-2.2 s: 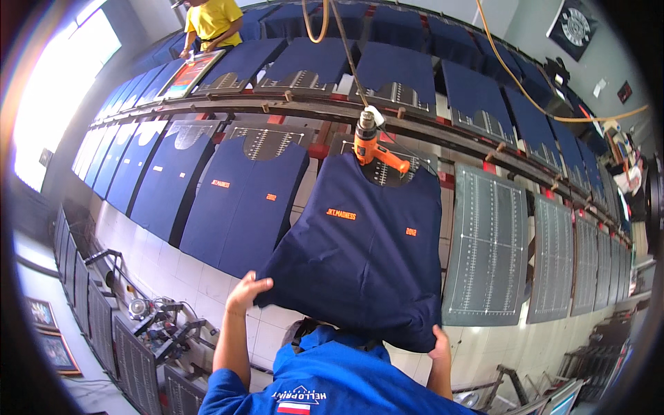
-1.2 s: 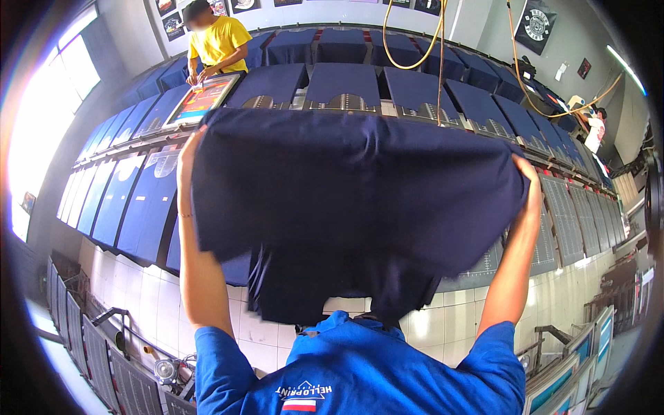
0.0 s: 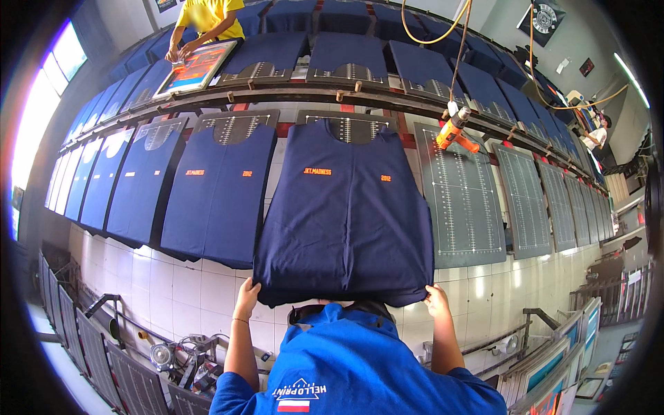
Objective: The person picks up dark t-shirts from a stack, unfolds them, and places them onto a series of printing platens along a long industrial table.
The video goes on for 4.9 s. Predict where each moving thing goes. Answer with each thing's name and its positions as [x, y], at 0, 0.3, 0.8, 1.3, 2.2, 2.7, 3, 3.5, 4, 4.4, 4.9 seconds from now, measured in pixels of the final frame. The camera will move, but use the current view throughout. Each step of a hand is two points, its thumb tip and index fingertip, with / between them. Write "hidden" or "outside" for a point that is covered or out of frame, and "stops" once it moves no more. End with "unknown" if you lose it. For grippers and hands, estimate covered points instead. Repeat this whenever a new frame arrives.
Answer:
stack of navy printed t-shirts: [347, 216] [343, 200] [337, 210] [331, 181] [132, 159] [170, 207] [205, 199] [207, 191] [228, 205] [211, 207] [99, 146]
left hand: [261, 288]/[261, 280] [275, 236]/[269, 226] [265, 271]/[279, 277] [220, 172]/[230, 168] [86, 124]/[93, 117] [113, 217]/[118, 213] [148, 255]/[152, 249] [162, 232]/[162, 223] [176, 251]/[186, 254] [147, 255]/[156, 257] [61, 158]/[66, 148]
right hand: [426, 287]/[425, 282] [416, 248]/[421, 242] [410, 264]/[394, 266] [494, 191]/[480, 192] [261, 71]/[255, 75] [271, 241]/[276, 239] [277, 277]/[279, 269] [259, 245]/[273, 238] [275, 248]/[270, 251] [286, 284]/[286, 281] [227, 120]/[263, 98]

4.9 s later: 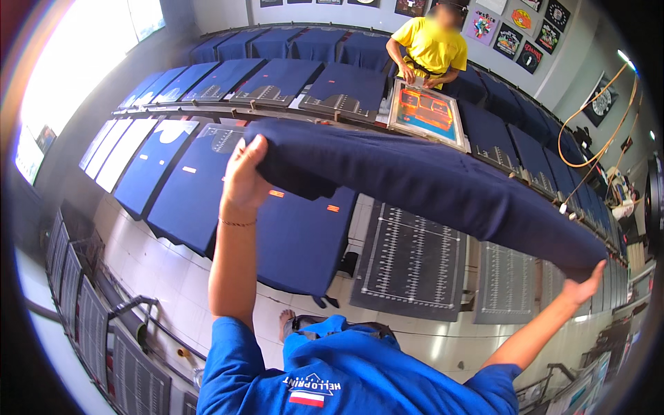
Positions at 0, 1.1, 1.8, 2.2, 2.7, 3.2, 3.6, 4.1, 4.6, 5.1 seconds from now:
stack of navy printed t-shirts: [431, 187] [240, 207] [289, 238] [290, 218] [290, 231] [292, 227] [280, 221] [205, 111] [131, 159] [119, 134]
left hand: [258, 138]/[279, 126] [151, 173]/[159, 169] [199, 271]/[199, 266] [234, 219]/[239, 218] [224, 230]/[238, 236] [213, 259]/[220, 261] [199, 240]/[207, 242] [140, 109]/[148, 100] [110, 119]/[113, 117] [95, 128]/[99, 124]
right hand: [603, 261]/[594, 245] [424, 251]/[415, 248] [354, 332]/[358, 333] [342, 264]/[345, 267] [346, 291]/[329, 291] [351, 306]/[342, 308] [356, 296]/[349, 297] [454, 133]/[444, 121] [206, 120]/[220, 116] [179, 113]/[186, 113]

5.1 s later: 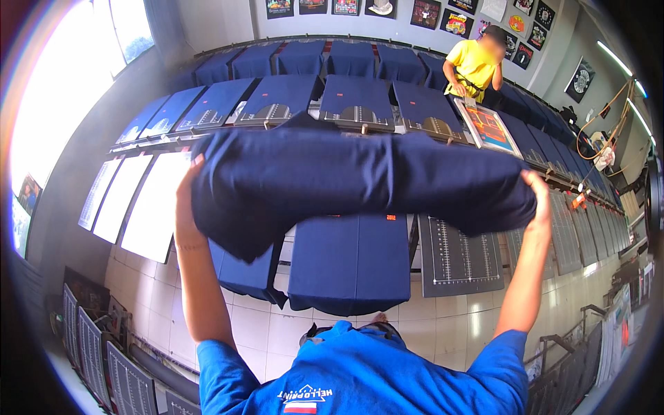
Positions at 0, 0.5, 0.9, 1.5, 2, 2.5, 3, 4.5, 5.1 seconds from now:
stack of navy printed t-shirts: [363, 178] [353, 249] [358, 242] [350, 249] [349, 250] [345, 166] [178, 168] [228, 242] [240, 224]
left hand: [201, 163]/[213, 153] [267, 299]/[271, 289] [280, 289]/[276, 274] [284, 282]/[296, 286] [271, 311]/[277, 312] [219, 167]/[232, 160] [120, 146]/[122, 136] [167, 288]/[172, 282] [185, 239]/[199, 244]
right hand: [527, 172]/[515, 169] [441, 298]/[436, 290] [425, 296]/[431, 288] [414, 263]/[400, 269] [422, 314]/[412, 318] [501, 200]/[488, 190] [360, 119]/[361, 114] [300, 322]/[301, 317] [288, 256]/[295, 260]

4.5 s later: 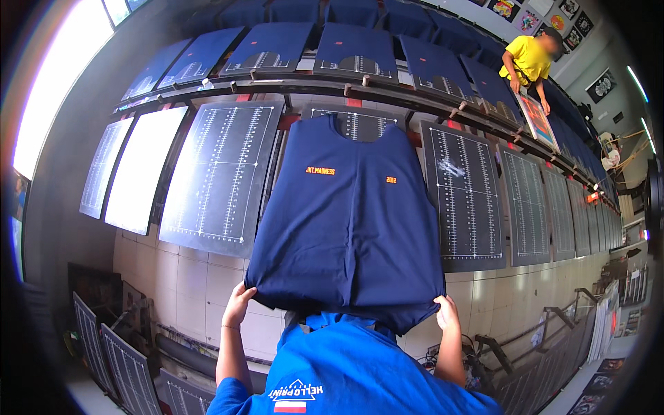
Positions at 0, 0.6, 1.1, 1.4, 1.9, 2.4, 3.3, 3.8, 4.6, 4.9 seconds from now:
stack of navy printed t-shirts: [349, 221] [353, 197] [344, 213] [346, 211] [416, 64] [453, 145] [399, 211] [397, 201] [400, 199] [424, 234]
left hand: [256, 290]/[259, 279] [274, 220]/[286, 222] [261, 277]/[271, 279] [255, 275]/[262, 271] [180, 60]/[196, 53] [186, 42]/[193, 19] [302, 239]/[306, 238] [312, 199]/[315, 207] [327, 183]/[328, 189] [284, 186]/[290, 176]
right hand: [435, 300]/[433, 294] [417, 233]/[411, 235] [417, 267]/[402, 270] [428, 282]/[418, 283] [572, 129]/[555, 116] [607, 141]/[595, 126] [472, 266]/[469, 264] [467, 249]/[461, 249] [468, 218]/[463, 221] [534, 239]/[523, 229]

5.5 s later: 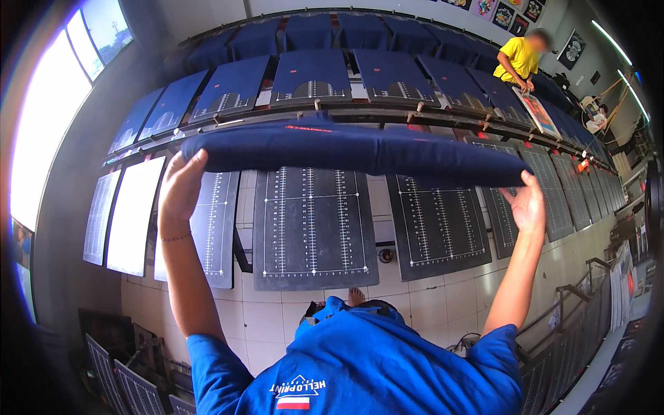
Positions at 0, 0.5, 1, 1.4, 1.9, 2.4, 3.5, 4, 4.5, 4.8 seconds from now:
stack of navy printed t-shirts: [358, 150] [354, 212] [354, 213] [354, 211] [358, 209] [355, 213] [354, 230] [366, 212] [536, 269] [591, 274]
left hand: [203, 152]/[210, 147] [276, 257]/[272, 261] [274, 251]/[261, 240] [327, 185]/[322, 169] [353, 214]/[346, 195] [330, 235]/[317, 218] [371, 275]/[377, 283] [266, 248]/[268, 245] [475, 122]/[471, 111] [577, 171]/[571, 162]
right hand: [525, 174]/[516, 169] [443, 256]/[444, 258] [440, 255]/[447, 249] [375, 201]/[376, 184] [403, 209]/[410, 192] [432, 255]/[444, 242] [448, 265]/[447, 269] [439, 253]/[439, 260] [558, 298]/[555, 291] [586, 338]/[585, 329]

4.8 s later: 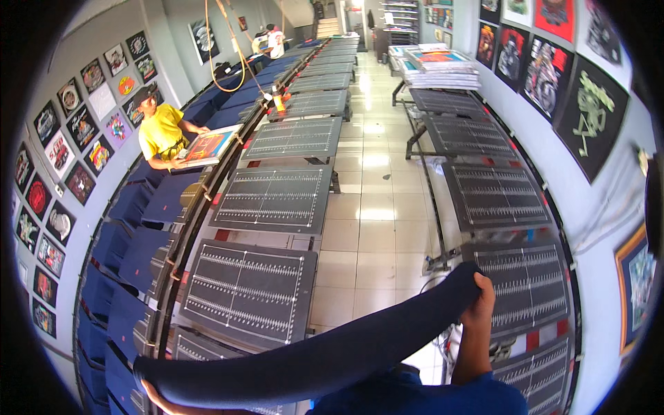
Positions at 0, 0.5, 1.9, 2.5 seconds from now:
stack of navy printed t-shirts: [322, 361] [360, 147] [363, 50] [364, 38]
left hand: [144, 384]/[140, 365] [264, 154]/[268, 155] [344, 47]/[344, 49] [345, 38]/[345, 39]
right hand: [477, 274]/[461, 270] [483, 135]/[473, 134] [380, 46]/[378, 48] [381, 36]/[380, 38]

